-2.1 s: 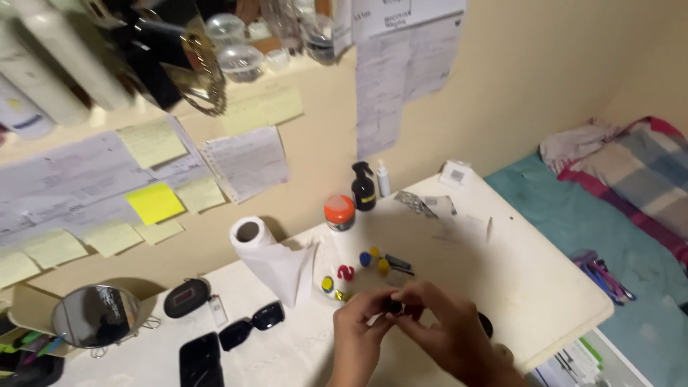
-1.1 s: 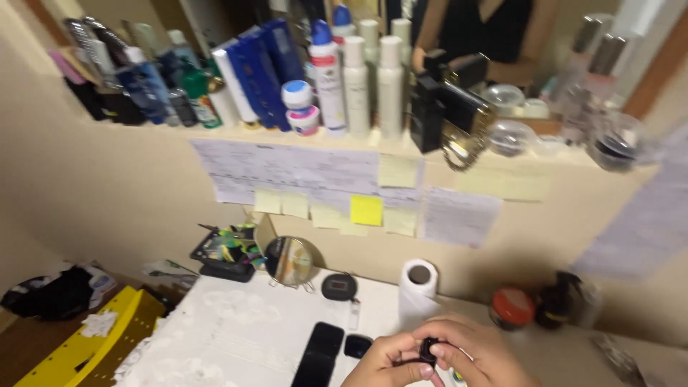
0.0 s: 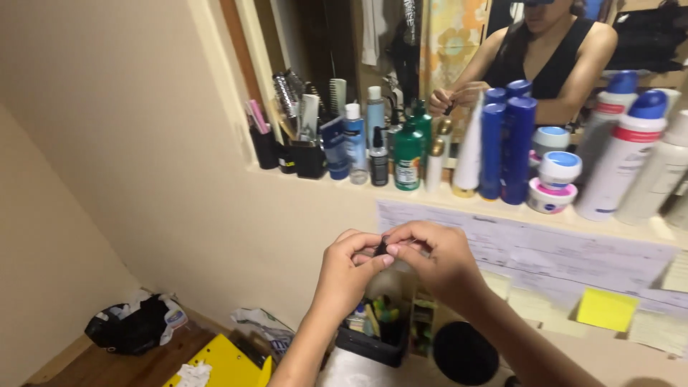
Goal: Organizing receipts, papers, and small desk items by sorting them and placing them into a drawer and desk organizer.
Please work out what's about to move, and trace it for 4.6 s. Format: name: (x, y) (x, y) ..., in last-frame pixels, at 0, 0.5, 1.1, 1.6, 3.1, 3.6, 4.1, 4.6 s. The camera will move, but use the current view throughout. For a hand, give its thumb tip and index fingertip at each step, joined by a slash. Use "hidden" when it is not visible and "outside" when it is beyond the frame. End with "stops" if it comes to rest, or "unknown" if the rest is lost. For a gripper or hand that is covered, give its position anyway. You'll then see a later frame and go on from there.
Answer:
small black cosmetic tool: (382, 248) (321, 204) (240, 109) (245, 115) hidden hidden hidden hidden
left hand: (391, 258)/(389, 243) (328, 210)/(329, 194) (245, 125)/(243, 107) (246, 132)/(254, 126) (265, 148)/(264, 139) (268, 148)/(273, 148) (332, 145)/(329, 130) (590, 381)/(603, 361)
right hand: (394, 249)/(388, 248) (318, 199)/(306, 184) (236, 105)/(232, 97) (247, 110)/(242, 106) (275, 122)/(278, 123) (267, 128)/(267, 129) (370, 156)/(363, 144) outside

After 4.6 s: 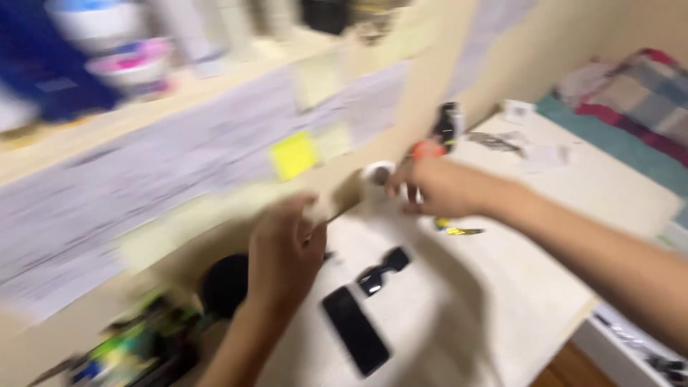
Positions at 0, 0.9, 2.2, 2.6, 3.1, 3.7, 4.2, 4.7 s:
blue lighter: hidden (496, 181) (342, 245) (345, 256) stops
left hand: (317, 226)/(315, 201) (436, 324)/(433, 289) (338, 274)/(330, 275) (340, 278)/(329, 274) (442, 227)/(443, 225) (459, 198)/(464, 195) (463, 190)/(455, 183) (463, 177)/(463, 179)
right hand: (407, 209)/(393, 200) (484, 241)/(477, 230) (352, 254)/(353, 251) (372, 259)/(368, 257) (467, 217)/(465, 215) (496, 197)/(488, 184) (490, 190)/(486, 174) (472, 171)/(475, 182)

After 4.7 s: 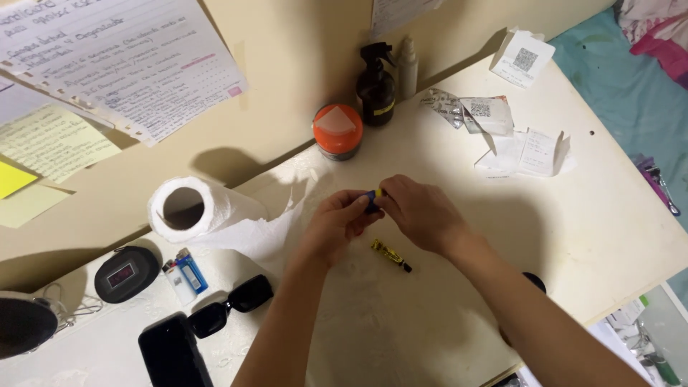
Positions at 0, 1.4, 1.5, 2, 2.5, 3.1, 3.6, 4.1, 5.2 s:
green paint pot with yellow lid: hidden (319, 291) (291, 321) outside outside hidden hidden hidden hidden
blue paint pot: (371, 201) hidden hidden hidden hidden outside outside outside outside
left hand: (365, 198)/(372, 194) (333, 293)/(321, 275) (309, 316)/(294, 304) outside outside outside outside outside outside
right hand: (380, 193)/(387, 204) (452, 245)/(449, 236) (451, 254)/(451, 245) outside outside outside outside outside outside

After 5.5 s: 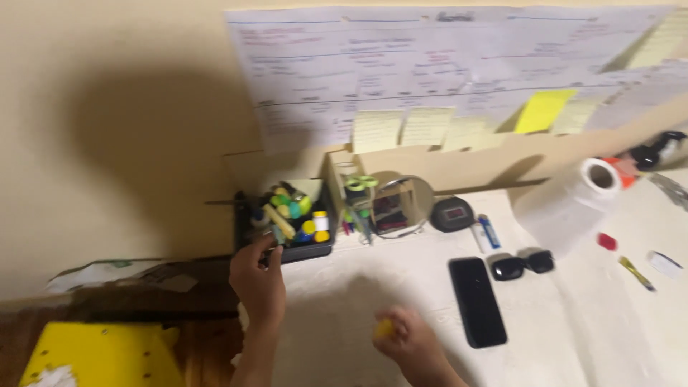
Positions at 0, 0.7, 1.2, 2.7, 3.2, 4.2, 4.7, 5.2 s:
yellow paint pot: (384, 329) (318, 236) (312, 222) (305, 237) hidden hidden hidden hidden
thin black stick: hidden hidden hidden hidden hidden hidden (292, 211) (382, 167)
left hand: (277, 250)/(273, 241) (292, 234)/(280, 225) (311, 212)/(279, 204) (278, 239)/(268, 245) (266, 240)/(270, 249) (251, 237)/(250, 231) (249, 229)/(255, 224) (334, 169)/(334, 162)
right hand: (376, 339)/(378, 317) (320, 240)/(315, 232) (319, 234)/(314, 225) (306, 247)/(304, 231) (285, 242)/(282, 235) (275, 253)/(275, 243) (296, 220)/(289, 208) (369, 173)/(373, 164)

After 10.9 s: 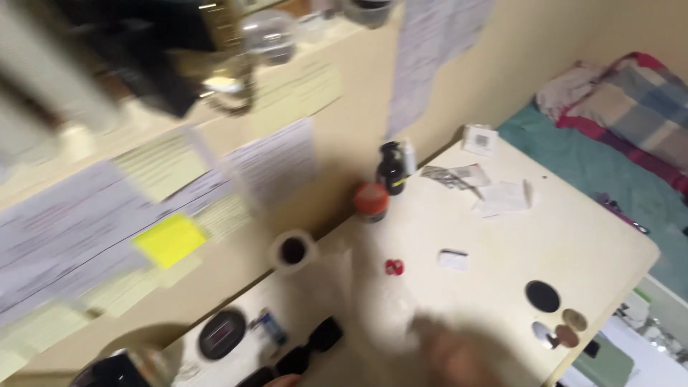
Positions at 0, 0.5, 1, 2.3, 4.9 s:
small red plastic clip: (394, 267) (393, 265) hidden (420, 249) (420, 249)
silver pill blister pack: (441, 175) (441, 175) (441, 175) (442, 181) (569, 328)

